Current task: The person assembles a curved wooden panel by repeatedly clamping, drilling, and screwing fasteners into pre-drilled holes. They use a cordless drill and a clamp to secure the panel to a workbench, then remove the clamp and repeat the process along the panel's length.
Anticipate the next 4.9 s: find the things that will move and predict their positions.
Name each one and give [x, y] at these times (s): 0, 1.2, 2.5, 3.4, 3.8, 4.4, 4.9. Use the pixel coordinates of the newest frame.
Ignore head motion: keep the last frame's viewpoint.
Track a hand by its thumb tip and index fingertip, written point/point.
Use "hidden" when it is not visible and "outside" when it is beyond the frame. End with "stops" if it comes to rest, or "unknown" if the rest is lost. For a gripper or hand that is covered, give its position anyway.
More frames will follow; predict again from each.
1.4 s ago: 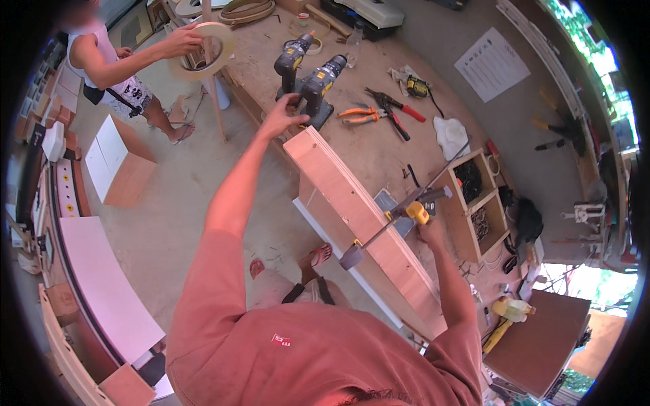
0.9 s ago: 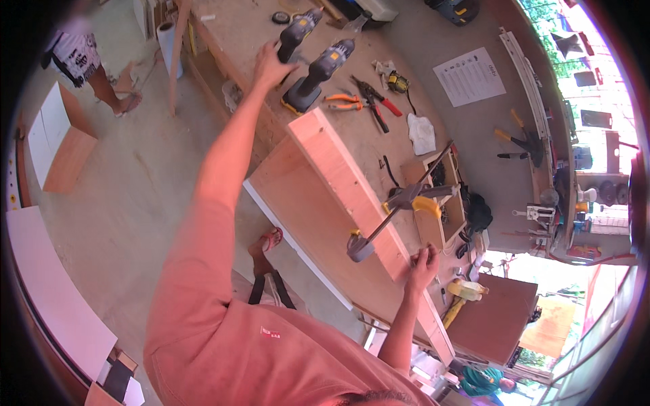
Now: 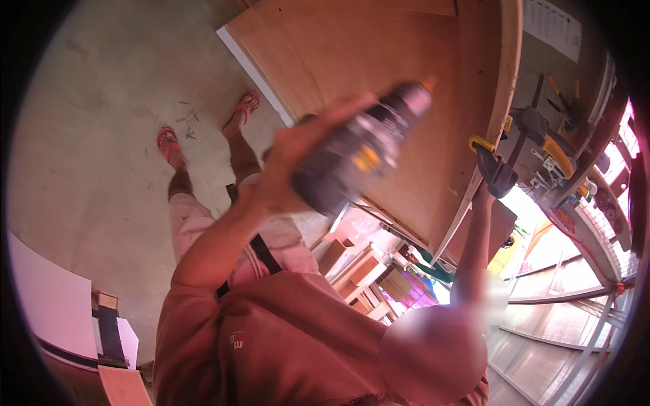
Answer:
cordless drill with orange bit: [350, 157] [426, 171] [434, 176] [418, 133] [394, 122] [403, 216] [417, 212]
left hand: [360, 174]/[359, 98] [424, 177]/[450, 118] [428, 172]/[447, 120] [414, 151]/[441, 89] [395, 143]/[396, 98] [405, 215]/[418, 180] [423, 215]/[440, 183]
right hand: [492, 157]/[490, 153] [491, 170]/[494, 165] [481, 172]/[487, 167] [482, 146]/[482, 140] [486, 139]/[483, 133] [498, 139]/[494, 129] [503, 142]/[501, 131]

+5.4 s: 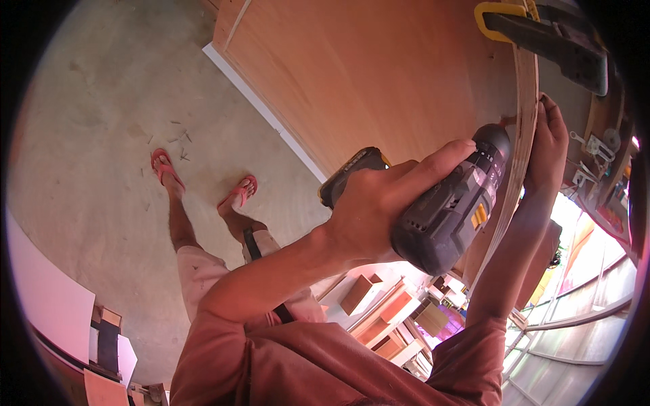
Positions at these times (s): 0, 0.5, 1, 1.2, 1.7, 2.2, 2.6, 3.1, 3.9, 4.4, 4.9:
cordless drill with orange bit: [445, 205] [416, 237] [416, 265] [438, 267] [447, 266] [453, 266] [454, 258] [435, 271] [440, 284] [447, 283] [452, 277]
left hand: [452, 216]/[466, 135] [427, 237]/[436, 164] [424, 271]/[440, 224] [436, 266]/[454, 229] [443, 270]/[460, 232] [447, 269]/[465, 230] [454, 258]/[468, 219] [440, 284]/[449, 239] [442, 282]/[453, 261] [446, 278]/[457, 260] [450, 271]/[460, 252]
right hand: [539, 100]/[528, 94] [535, 81]/[530, 74] [536, 175]/[535, 168] [524, 190]/[519, 186] [521, 189]/[514, 184] [523, 192]/[516, 188] [522, 188]/[512, 183] [531, 167]/[527, 160] [521, 204]/[520, 193] [512, 220]/[507, 210] [509, 218]/[506, 212]

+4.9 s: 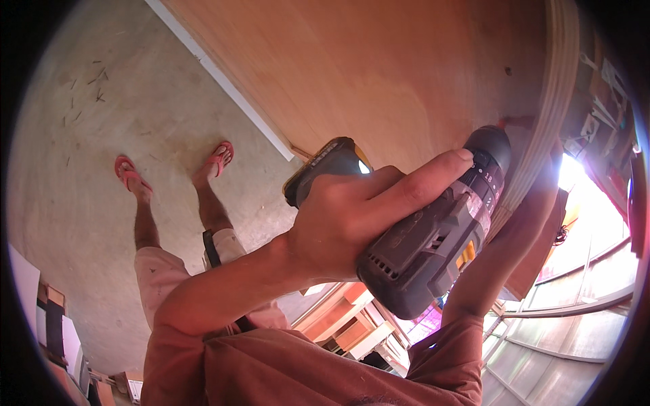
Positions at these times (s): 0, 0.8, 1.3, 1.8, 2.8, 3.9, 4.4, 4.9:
cordless drill with orange bit: [429, 231] [440, 196] [346, 265] [421, 270] [429, 254] [373, 291] [418, 274] [421, 274]
left hand: [422, 218]/[446, 155] [428, 220]/[463, 129] [361, 279]/[359, 219] [427, 271]/[448, 226] [432, 255]/[450, 211] [379, 287]/[387, 260] [419, 268]/[435, 246] [422, 268]/[434, 244]
right hand: [530, 126]/[521, 118] [544, 111]/[536, 101] [557, 105]/[554, 92] [535, 158]/[531, 143] [532, 159]/[533, 146] [533, 159]/[531, 143] [507, 190]/[503, 176] [505, 189]/[498, 174]

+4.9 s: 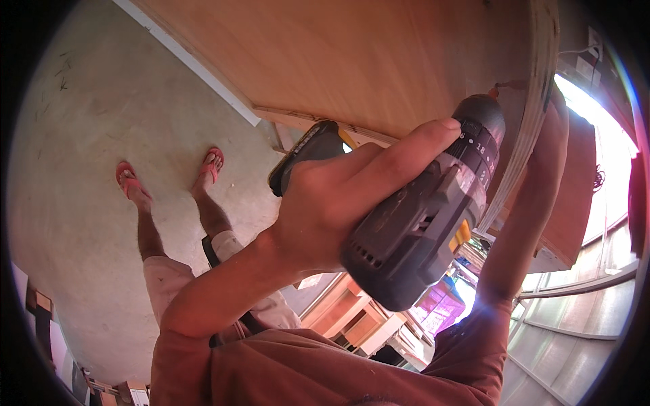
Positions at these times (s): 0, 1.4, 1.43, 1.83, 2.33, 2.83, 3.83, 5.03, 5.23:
cordless drill with orange bit: [421, 211] [279, 250] [288, 252] [408, 261] [427, 254] [435, 248] [285, 297] hidden outside
left hand: [423, 201]/[436, 122] [305, 262]/[277, 213] [309, 265]/[286, 214] [409, 267]/[418, 217] [428, 256]/[438, 210] [433, 245]/[448, 206] [295, 312]/[271, 277] unknown
right hand: [531, 73]/[514, 58] [546, 66]/[549, 61] [548, 68]/[551, 65] [529, 131]/[525, 116] [531, 138]/[524, 121] [532, 140]/[527, 124] [517, 125]/[512, 117] [506, 99]/[495, 91] [482, 94]/[475, 89]

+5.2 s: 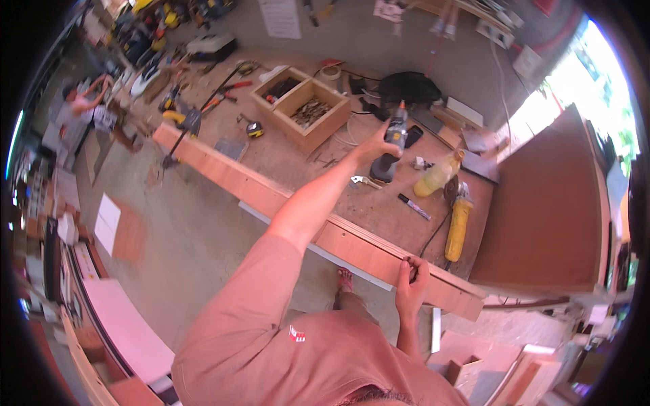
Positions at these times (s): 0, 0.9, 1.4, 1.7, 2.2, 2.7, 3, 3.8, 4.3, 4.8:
gray and yellow cordless screwdriver drill: hidden [166, 108] [166, 108] [166, 108] [176, 109] [145, 137] [146, 208] [170, 233] [176, 211] [185, 197]
small black screw: hidden hidden hidden hidden hidden hidden hidden [187, 198] [188, 164] [186, 150]
left hand: [400, 151]/[400, 121] [159, 197]/[168, 189] [154, 178]/[158, 176] [155, 134]/[158, 133] [186, 114]/[186, 106] [154, 137]/[156, 136] [159, 218]/[155, 206] [168, 236]/[171, 220] [165, 207]/[168, 190] [169, 192]/[170, 176]
right hand: [405, 263]/[407, 260] [327, 211]/[336, 202] [243, 158]/[242, 159] [225, 143]/[226, 146] [226, 147]/[230, 144] [204, 159]/[207, 158] [193, 205]/[192, 209] [190, 193]/[186, 194] [191, 160]/[186, 163] [188, 149]/[182, 147]

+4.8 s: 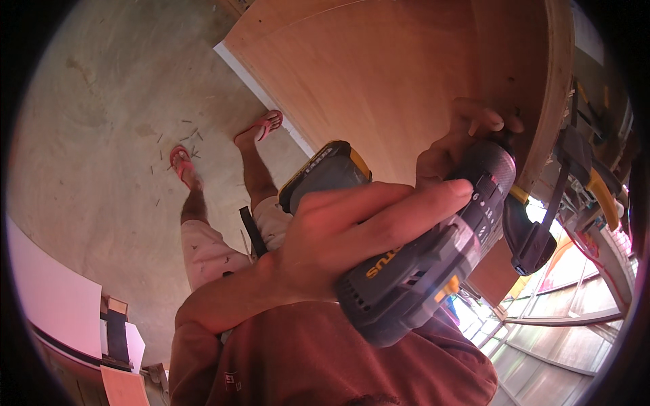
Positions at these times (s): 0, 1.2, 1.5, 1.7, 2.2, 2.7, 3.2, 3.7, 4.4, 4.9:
gray and yellow cordless screwdriver drill: [421, 249] [427, 250] [438, 253] [444, 243] [424, 229] [406, 200] [342, 205] [369, 165] hidden [537, 19]
gray and yellow bar clamp: [564, 178] [564, 178] [564, 178] [564, 178] [564, 178] [564, 178] [564, 178] [564, 178] [564, 152] [569, 234]
small black screw: [507, 132] [522, 118] [517, 111] [517, 109] [517, 106] hidden hidden hidden hidden hidden
left hand: [425, 268]/[444, 192] [444, 247]/[479, 169] [445, 238]/[468, 172] [457, 234]/[476, 158] [446, 232]/[471, 156] [332, 219]/[306, 137] [285, 218]/[243, 157] [309, 167]/[303, 129] unknown
right hand: [510, 135]/[521, 129] [553, 205]/[561, 182] [539, 186]/[543, 163] [538, 190]/[540, 167] [527, 192]/[520, 173] [479, 125]/[463, 102] [455, 120]/[463, 77] [527, 154]/[552, 119] [542, 116]/[550, 95] [552, 199]/[570, 183]

